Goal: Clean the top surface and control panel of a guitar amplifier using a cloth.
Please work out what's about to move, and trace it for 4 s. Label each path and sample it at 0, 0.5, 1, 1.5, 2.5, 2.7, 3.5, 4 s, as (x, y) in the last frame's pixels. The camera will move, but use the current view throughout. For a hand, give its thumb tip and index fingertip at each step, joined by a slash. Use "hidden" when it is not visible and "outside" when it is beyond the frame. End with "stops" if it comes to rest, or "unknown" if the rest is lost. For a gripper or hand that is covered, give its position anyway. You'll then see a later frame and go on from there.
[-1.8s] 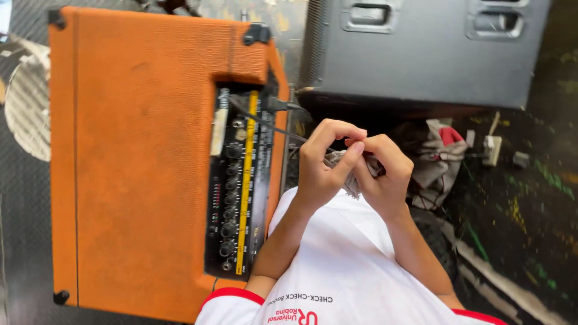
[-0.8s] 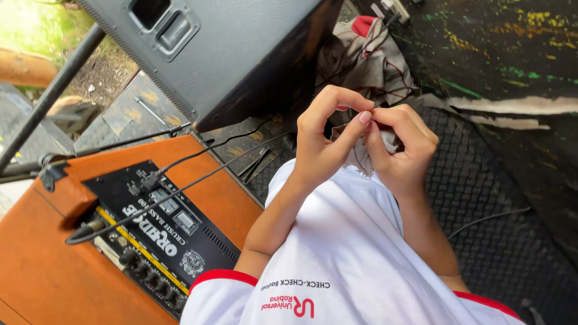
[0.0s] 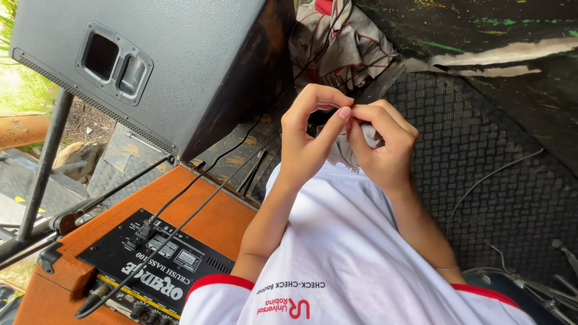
grey cleaning cloth: (352, 144) (349, 143) (339, 170) (330, 191) (271, 246) (265, 241) (249, 186) (274, 177)
black XLR cable with metal connector: (93, 301) (93, 301) (93, 301) (93, 301) (93, 301) (93, 301) (93, 301) (123, 229)
left hand: (347, 109)/(345, 101) (342, 110)/(340, 102) (324, 139)/(322, 137) (306, 167)/(304, 166) (233, 251)/(238, 246) (230, 251)/(234, 247) (216, 184)/(210, 185) (210, 183)/(211, 184)
right hand: (349, 116)/(353, 112) (344, 115)/(348, 111) (331, 143)/(336, 140) (316, 170)/(319, 166) (255, 234)/(249, 236) (253, 231)/(245, 233) (228, 175)/(215, 170) (241, 172)/(244, 166)

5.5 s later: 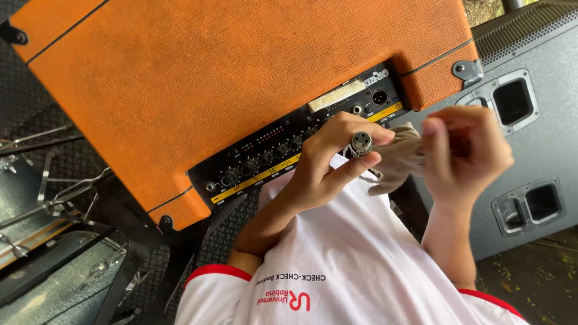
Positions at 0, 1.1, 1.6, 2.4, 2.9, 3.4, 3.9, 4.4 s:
grey cleaning cloth: (399, 158) (367, 135) (321, 166) (380, 79) (312, 97) (311, 162) (305, 164) (310, 172)
black XLR cable with metal connector: (361, 144) (324, 172) (290, 172) (283, 155) (324, 170) (235, 151) (224, 126) (228, 139)
left hand: (380, 155)/(382, 137) (349, 183)/(339, 136) (306, 175)/(257, 129) (288, 169)/(305, 173) (318, 198)/(328, 200) (266, 180)/(290, 139) (266, 151)/(282, 140) (274, 172)/(287, 158)
right hand: (421, 120)/(432, 123) (393, 130)/(389, 107) (287, 191)/(299, 140) (423, 91)/(365, 68) (327, 74)/(307, 72) (296, 158)/(312, 124) (293, 166)/(303, 139) (284, 176)/(292, 159)

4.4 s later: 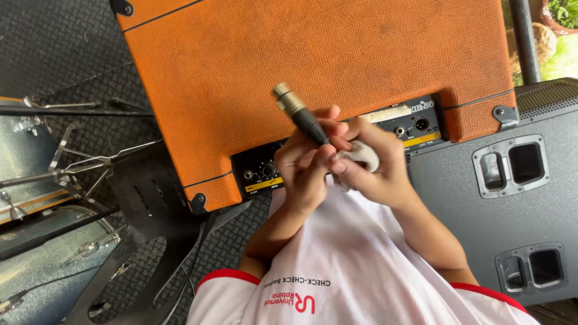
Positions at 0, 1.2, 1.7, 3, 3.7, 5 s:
grey cleaning cloth: (359, 160) (444, 104) (431, 81) hidden (465, 83) (461, 106)
black XLR cable with metal connector: (299, 113) (371, 78) (392, 66) (402, 57) (422, 48) (425, 47)
left hand: (330, 152)/(340, 144) (393, 100)/(406, 112) (436, 92)/(443, 79) (445, 81)/(456, 57) (455, 75)/(470, 49) (466, 78)/(474, 58)
right hand: (334, 160)/(343, 147) (427, 114)/(460, 81) (422, 97)/(441, 74) (434, 96)/(447, 71) (433, 100)/(442, 85) (438, 108)/(456, 90)

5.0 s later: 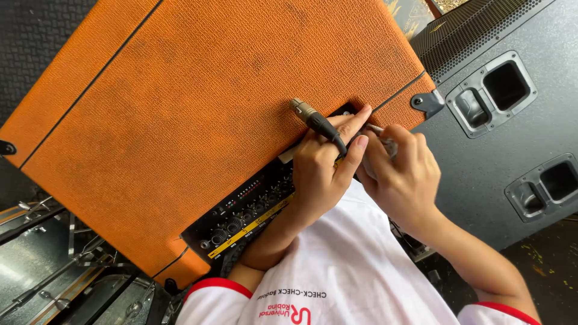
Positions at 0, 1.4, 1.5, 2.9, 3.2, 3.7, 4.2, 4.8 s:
grey cleaning cloth: (381, 149) (377, 136) (378, 130) (357, 111) (359, 115) (353, 147) (346, 178) (349, 217)
black XLR cable with metal connector: (312, 118) (283, 125) (282, 124) (288, 127) (291, 127) (284, 129) (270, 148) (183, 276)
left hand: (364, 139)/(367, 110) (331, 136)/(344, 119) (330, 134)/(344, 120) (337, 141)/(348, 130) (338, 140)/(349, 134) (327, 141)/(342, 135) (308, 161)/(327, 156) (218, 271)/(237, 259)
right hand: (361, 154)/(368, 136) (362, 146)/(379, 125) (363, 144)/(385, 125) (340, 151)/(353, 120) (357, 146)/(367, 144) (337, 138)/(352, 124) (330, 181)/(316, 162) (363, 205)/(346, 197)

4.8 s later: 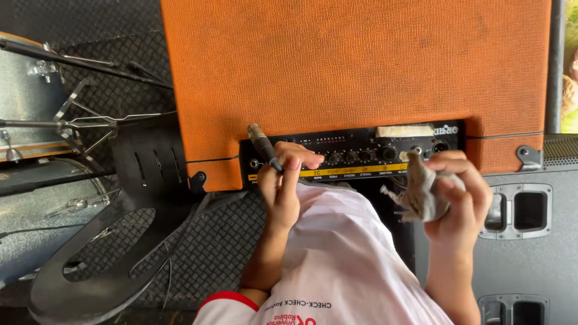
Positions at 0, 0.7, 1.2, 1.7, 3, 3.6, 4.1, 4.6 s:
grey cleaning cloth: (423, 191) (378, 149) (347, 119) (363, 139) (326, 181) (339, 176) (329, 170) (351, 179)
black XLR cable with metal connector: (261, 143) (293, 100) (291, 98) (286, 99) (296, 108) (298, 104) stops
left hand: (296, 158)/(312, 163) (318, 124)/(337, 120) (316, 121)/(336, 123) (313, 123)/(328, 133) (324, 131)/(333, 139) (325, 130)/(334, 137) (327, 127)/(336, 132) (329, 131)/(337, 132)
right hand: (449, 185)/(431, 174) (345, 138)/(349, 131) (343, 125)/(354, 119) (352, 144)/(359, 128) (321, 178)/(326, 162) (327, 175)/(334, 150) (319, 164)/(333, 140) (345, 179)/(352, 168)

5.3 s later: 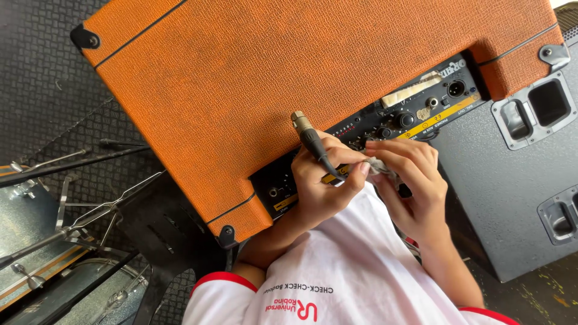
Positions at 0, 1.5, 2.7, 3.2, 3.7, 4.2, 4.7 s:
grey cleaning cloth: (383, 170) (389, 174) (369, 173) (364, 168) (379, 173) (362, 162) (385, 158)
black XLR cable with metal connector: (307, 134) (302, 137) (295, 132) (300, 132) (300, 131) (300, 131) (314, 123)
left hand: (365, 163)/(362, 159) (368, 153)/(362, 152) (356, 145)/(357, 139) (357, 144)/(359, 130) (351, 146)/(353, 117) (351, 146)/(355, 118) (365, 145)/(369, 125)
right hand: (372, 175)/(376, 153) (371, 167)/(387, 150) (361, 160)/(367, 153) (357, 151)/(362, 143) (370, 162)/(383, 157) (355, 151)/(365, 168) (378, 148)/(388, 139)

